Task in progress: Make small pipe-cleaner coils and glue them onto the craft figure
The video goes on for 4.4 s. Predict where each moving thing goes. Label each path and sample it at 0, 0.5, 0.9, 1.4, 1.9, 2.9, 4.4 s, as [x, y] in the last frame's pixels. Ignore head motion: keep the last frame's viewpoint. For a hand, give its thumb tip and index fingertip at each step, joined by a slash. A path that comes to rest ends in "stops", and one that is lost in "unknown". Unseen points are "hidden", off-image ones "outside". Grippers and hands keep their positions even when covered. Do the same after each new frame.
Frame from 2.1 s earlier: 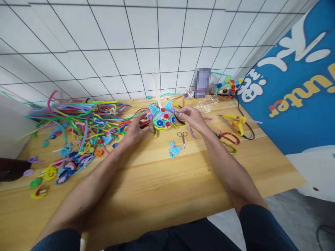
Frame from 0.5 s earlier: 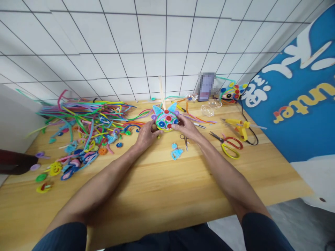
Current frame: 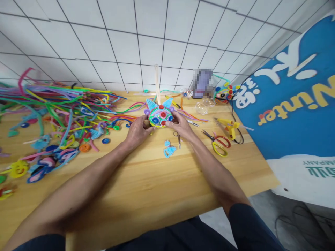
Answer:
light blue pipe-cleaner pieces: [169, 149] [169, 149] [169, 146] [150, 165] [95, 159] [78, 160] [78, 160]
small red pipe-cleaner coil: hidden hidden hidden hidden hidden [119, 143] [109, 141]
left hand: [155, 128]/[151, 119] [156, 130]/[152, 119] [146, 112]/[139, 120] [150, 165]/[149, 164] [98, 157]/[94, 163] [117, 142]/[119, 145] [129, 155]/[134, 151]
right hand: [165, 122]/[166, 112] [169, 127]/[172, 114] [167, 150]/[166, 141] [149, 158]/[147, 159] [151, 161]/[147, 158] [150, 162]/[145, 164] [137, 188]/[137, 182]

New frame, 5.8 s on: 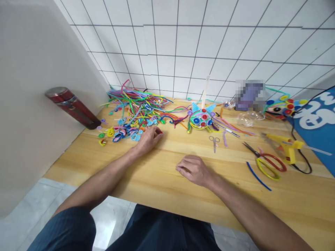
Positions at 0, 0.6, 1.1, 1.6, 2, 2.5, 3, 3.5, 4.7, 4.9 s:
pink pipe cleaner: hidden hidden hidden hidden hidden hidden hidden [180, 122] [230, 158] [224, 160]
left hand: [161, 134]/[160, 134] [156, 131]/[159, 129] [142, 116]/[147, 117] [136, 116]/[136, 115] [120, 104]/[122, 107] [139, 107]/[137, 109] unknown
right hand: [177, 167]/[177, 170] [179, 165]/[179, 169] [179, 165]/[178, 169] [178, 163]/[178, 169] [178, 163]/[177, 168] [178, 163]/[177, 168] [178, 163]/[178, 168] [187, 146]/[187, 137] [233, 157]/[227, 158] [230, 159]/[225, 160]

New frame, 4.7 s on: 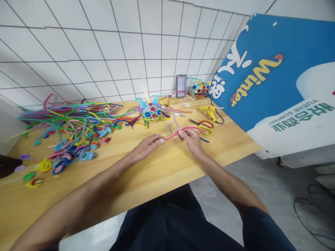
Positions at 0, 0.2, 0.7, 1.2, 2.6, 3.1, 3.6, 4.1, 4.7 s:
pink pipe cleaner: [178, 132] [175, 136] [167, 137] [166, 135] [168, 130] [173, 134] [174, 137] [169, 136] [158, 129]
left hand: [164, 141]/[164, 144] [173, 143]/[171, 148] [165, 132]/[165, 135] [163, 131]/[162, 135] [171, 142]/[169, 147] [172, 147]/[168, 152] [169, 147]/[165, 150] [169, 138]/[165, 143] [162, 133]/[158, 136]
right hand: [178, 130]/[177, 133] [177, 133]/[176, 135] [178, 138]/[173, 139] [167, 139]/[170, 144] [166, 131]/[167, 132] [172, 127]/[171, 128] [175, 125]/[176, 127] [170, 132]/[169, 133] [204, 128]/[203, 125]

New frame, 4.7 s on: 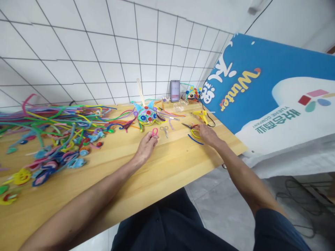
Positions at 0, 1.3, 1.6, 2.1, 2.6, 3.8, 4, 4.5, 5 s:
pink pipe cleaner: [155, 132] [157, 133] [157, 134] [158, 135] [153, 129] [153, 129] [148, 131] [143, 131] [141, 137]
large scissors with red and yellow handles: [194, 130] [167, 145] [167, 146] [167, 146] [195, 124] [195, 128] stops
left hand: [159, 136]/[155, 139] [157, 134]/[156, 141] [158, 135]/[158, 141] [158, 138]/[160, 142] [156, 131]/[158, 135] [156, 124]/[158, 125] [152, 131]/[155, 130] [139, 134]/[138, 141] [142, 138]/[140, 143]
right hand: [198, 131]/[197, 128] [169, 138]/[158, 145] [167, 140]/[158, 148] [166, 138]/[159, 146] [189, 125]/[193, 124] [155, 131]/[154, 135] [151, 131]/[149, 135] [150, 129]/[147, 132] [142, 133]/[143, 137]

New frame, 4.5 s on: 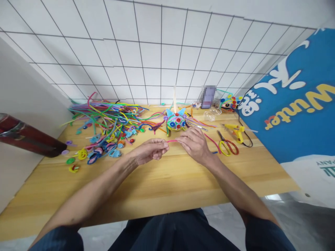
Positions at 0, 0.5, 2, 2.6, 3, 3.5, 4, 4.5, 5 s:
pink pipe cleaner: [172, 142] [169, 145] [168, 144] [168, 144] [178, 152] [172, 156] [174, 157] [178, 159] [177, 155]
left hand: [170, 145]/[166, 150] [170, 148]/[167, 150] [166, 141]/[165, 145] [167, 144]/[166, 147] [168, 141]/[168, 142] [166, 139]/[166, 144] [169, 145]/[166, 148] [169, 147]/[166, 150] [168, 144]/[168, 144]
right hand: [179, 141]/[175, 142] [171, 143]/[171, 146] [170, 143]/[169, 145] [168, 145]/[169, 147] [169, 144]/[171, 147] [167, 144]/[170, 147] [166, 147]/[169, 150] [168, 150]/[171, 152] [170, 148]/[172, 150]

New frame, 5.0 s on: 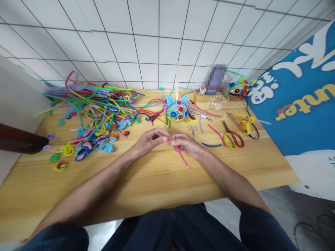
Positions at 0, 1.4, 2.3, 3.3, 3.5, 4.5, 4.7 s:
pink pipe cleaner: [178, 151] [173, 146] [174, 147] [168, 141] [168, 140] [168, 138] [171, 140]

